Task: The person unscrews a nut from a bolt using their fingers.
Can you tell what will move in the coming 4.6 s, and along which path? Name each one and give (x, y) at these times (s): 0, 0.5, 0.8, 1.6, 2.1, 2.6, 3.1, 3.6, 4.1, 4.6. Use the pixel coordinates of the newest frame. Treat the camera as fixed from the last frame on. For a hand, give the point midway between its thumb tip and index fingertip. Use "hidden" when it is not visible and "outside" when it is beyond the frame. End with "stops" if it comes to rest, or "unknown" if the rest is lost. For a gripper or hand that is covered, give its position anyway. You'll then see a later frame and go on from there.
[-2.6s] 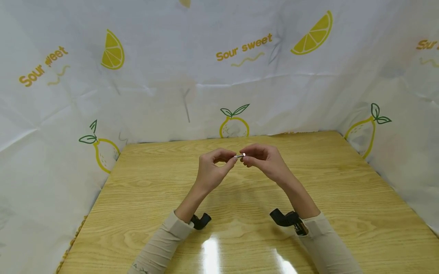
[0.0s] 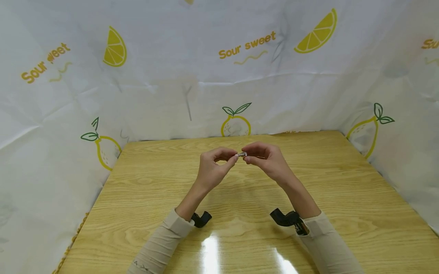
small silver bolt: (239, 155) (239, 155) (240, 155) (240, 156) (240, 155) (240, 155) (240, 155) (239, 155) (238, 154) (236, 164)
left hand: (243, 156) (243, 157) (243, 157) (244, 157) (243, 157) (244, 158) (243, 157) (242, 157) (242, 157) (240, 165)

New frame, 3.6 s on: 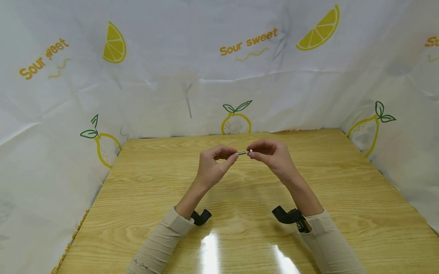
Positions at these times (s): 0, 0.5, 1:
small silver bolt: (240, 153) (239, 152) (237, 162)
left hand: (243, 155) (243, 155) (241, 163)

